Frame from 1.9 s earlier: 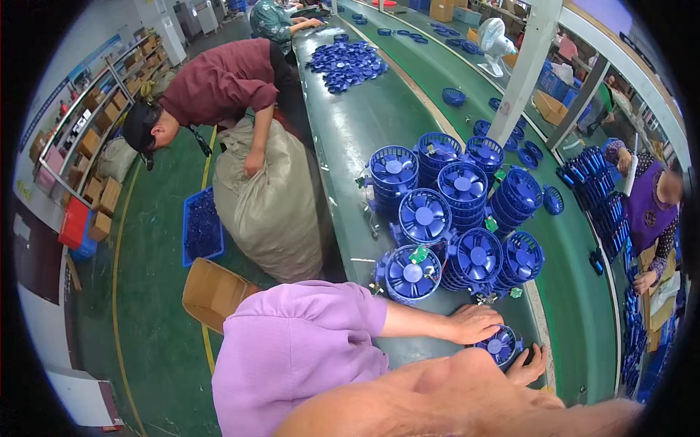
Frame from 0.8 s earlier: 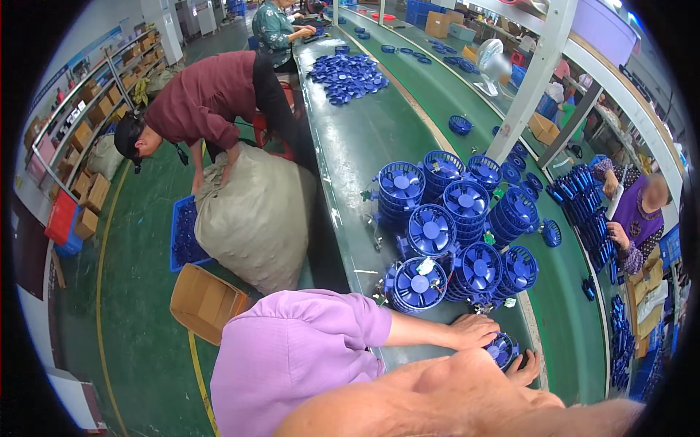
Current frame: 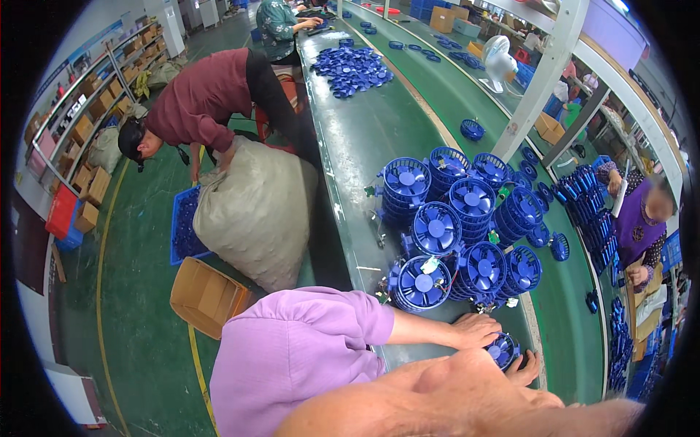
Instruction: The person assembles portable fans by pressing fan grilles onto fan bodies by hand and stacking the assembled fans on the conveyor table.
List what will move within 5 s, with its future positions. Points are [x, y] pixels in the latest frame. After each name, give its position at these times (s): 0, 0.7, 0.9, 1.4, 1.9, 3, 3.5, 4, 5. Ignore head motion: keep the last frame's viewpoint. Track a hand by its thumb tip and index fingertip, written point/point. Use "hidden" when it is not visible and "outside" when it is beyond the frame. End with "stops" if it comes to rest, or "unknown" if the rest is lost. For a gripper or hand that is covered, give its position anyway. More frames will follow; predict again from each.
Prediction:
blue fan body with circuit board: [559, 247] [559, 247] [559, 247] [559, 247] [559, 247] [559, 247] [580, 291] [571, 285] [511, 322]
blue fan body with circuit board: [537, 234] [537, 234] [537, 234] [537, 234] [537, 234] [537, 234] [537, 234] [577, 278] [505, 328]
round blue fan grille: hidden hidden hidden hidden hidden [569, 250] [569, 250] [569, 250] [568, 279]
right hand: [520, 357]/[529, 352] [520, 358]/[529, 352] [521, 358]/[529, 353] [521, 359]/[529, 353] [521, 358]/[530, 352] [535, 347]/[547, 340] [558, 304]/[575, 301] [549, 298]/[566, 292] [556, 283]/[567, 278]

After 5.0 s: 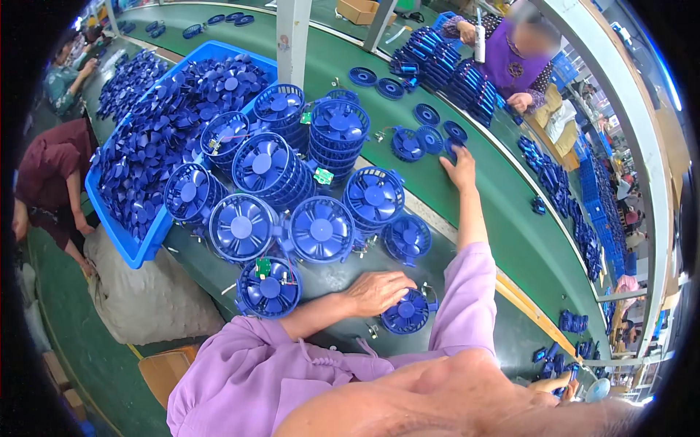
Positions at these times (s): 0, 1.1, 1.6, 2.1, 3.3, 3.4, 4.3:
blue fan body with circuit board: [408, 235] [408, 273] [427, 259] hidden [525, 265] stops
blue fan body with circuit board: [407, 144] [407, 144] [407, 144] [407, 144] [455, 181] [455, 182] [426, 252]
round blue fan grille: [452, 150] [422, 289] [444, 277] hidden [527, 265] stops
round blue fan grille: [429, 140] [429, 140] [429, 140] [429, 140] [470, 182] [470, 182] [440, 265]
left hand: [405, 292]/[412, 285] [407, 246]/[427, 250] [430, 271]/[430, 235] [425, 318]/[437, 311] [412, 291]/[425, 286] [414, 291]/[425, 286] [436, 269]/[437, 237]
right hand: [440, 157]/[451, 146] [408, 288]/[424, 257] [428, 280]/[446, 243] [490, 219]/[506, 211] [445, 186]/[460, 170] [442, 189]/[462, 172] [442, 242]/[415, 222]

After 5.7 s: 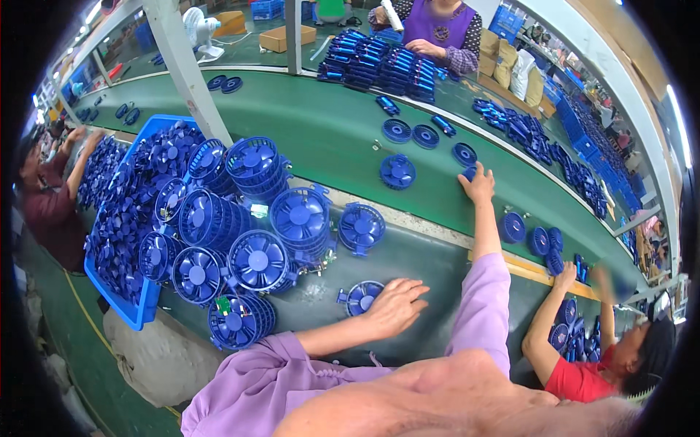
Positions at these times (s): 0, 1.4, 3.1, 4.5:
blue fan body with circuit board: [397, 172] [397, 172] [439, 304] [394, 252]
round blue fan grille: [470, 174] [411, 129] [474, 287] [406, 244]
round blue fan grille: [465, 154] [415, 127] [471, 298] [478, 302]
round blue fan grille: [425, 137] [416, 127] [472, 309] hidden
round blue fan grille: [396, 131] [415, 128] [469, 311] hidden
left hand: [414, 316]/[423, 304] [413, 318]/[421, 306] [441, 282]/[453, 265] [388, 211]/[410, 211]
right hand: [457, 176]/[476, 163] [402, 143]/[417, 117] [466, 299]/[488, 269] [395, 251]/[406, 215]

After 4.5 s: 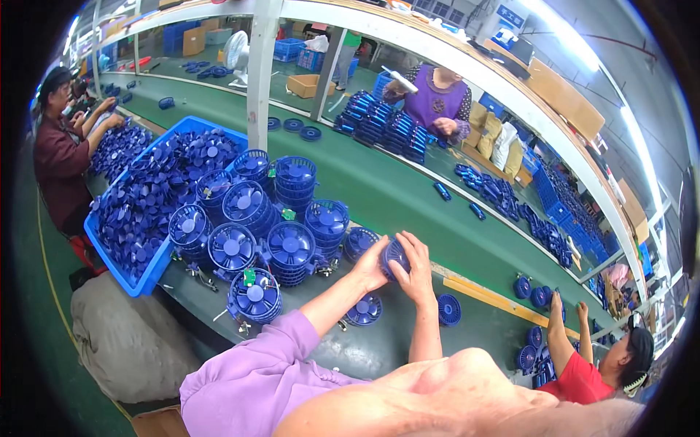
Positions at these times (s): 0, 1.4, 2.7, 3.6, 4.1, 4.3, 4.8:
blue fan body with circuit board: [390, 260] [439, 238] [467, 248] stops
blue fan body with circuit board: [361, 244] [361, 244] [408, 250] [404, 244] [429, 261] [463, 265] [501, 266]
round blue fan grille: [398, 259] [444, 235] [469, 247] stops
round blue fan grille: [448, 309] [448, 309] [438, 274] [411, 243] [432, 261] [465, 265] [503, 266]
left hand: [384, 235]/[401, 238] [405, 268]/[405, 254] [397, 233]/[403, 232] [401, 248]/[405, 240] [408, 262]/[410, 251] [401, 259]/[405, 249] [367, 257]/[374, 245]
right hand: [389, 263]/[400, 237] [432, 239]/[448, 230] [443, 267]/[452, 252] [403, 263]/[419, 238] [427, 262]/[433, 246] [457, 258]/[466, 251] [433, 309]/[446, 283]

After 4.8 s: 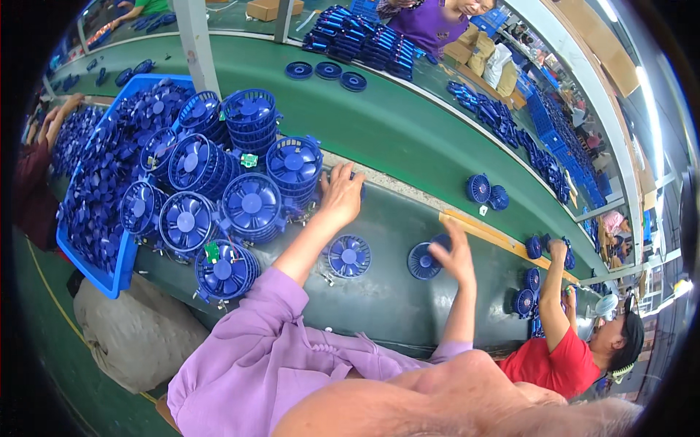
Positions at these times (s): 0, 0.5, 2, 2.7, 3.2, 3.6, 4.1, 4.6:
blue fan body with circuit board: [348, 190] [370, 198] [396, 199] [383, 182] [463, 178] stops
round blue fan grille: [440, 247] [430, 259] [404, 201] [390, 184] [465, 178] stops
round blue fan grille: [424, 261] [424, 261] [424, 261] [424, 261] [424, 261] [428, 258] [369, 258] [369, 258]
round blue fan grille: [352, 81] [352, 81] [352, 81] [352, 81] [352, 81] [352, 81] [352, 81] [423, 113]
left hand: [351, 191]/[359, 177] [358, 185]/[354, 176] [397, 196]/[393, 182] [375, 175]/[373, 168] [383, 198]/[384, 193] [383, 220]/[380, 214] [369, 195]/[370, 193] [366, 199]/[368, 199]
right hand: [429, 247]/[443, 218] [419, 262]/[430, 248] [412, 191]/[399, 178] [379, 189]/[393, 168] [426, 249]/[450, 227] [418, 259]/[436, 240] [400, 181]/[406, 162] [413, 117]/[415, 108]

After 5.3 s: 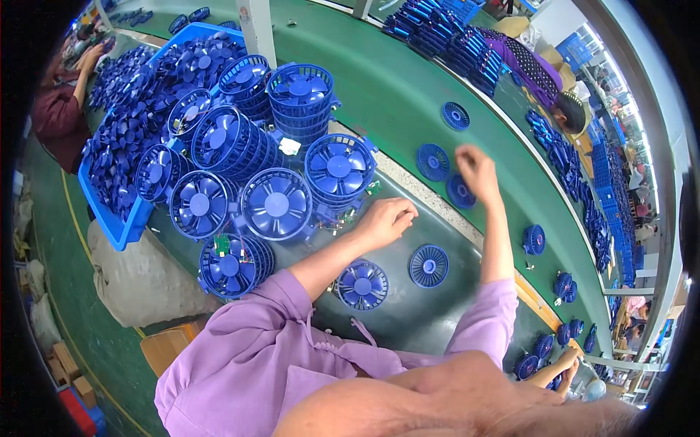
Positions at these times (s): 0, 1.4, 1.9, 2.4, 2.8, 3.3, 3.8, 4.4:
blue fan body with circuit board: [362, 285] [362, 285] [357, 305] [391, 272] [430, 241] [431, 218] [424, 227] [421, 229]
round blue fan grille: [455, 116] [470, 218] [460, 226] [422, 248] [446, 226] [443, 206] [436, 214] [431, 215]
left hand: [408, 215]/[410, 216] [407, 215]/[414, 210] [370, 277]/[371, 260] [387, 218]/[386, 210] [419, 184]/[421, 167] [413, 175]/[439, 177] [415, 193]/[427, 172] [419, 210]/[427, 181]
right hand: [455, 162]/[456, 152] [463, 226]/[462, 219] [452, 232]/[452, 223] [422, 247]/[427, 226] [453, 223]/[465, 198] [444, 208]/[461, 179] [431, 235]/[455, 185] [428, 238]/[442, 184]

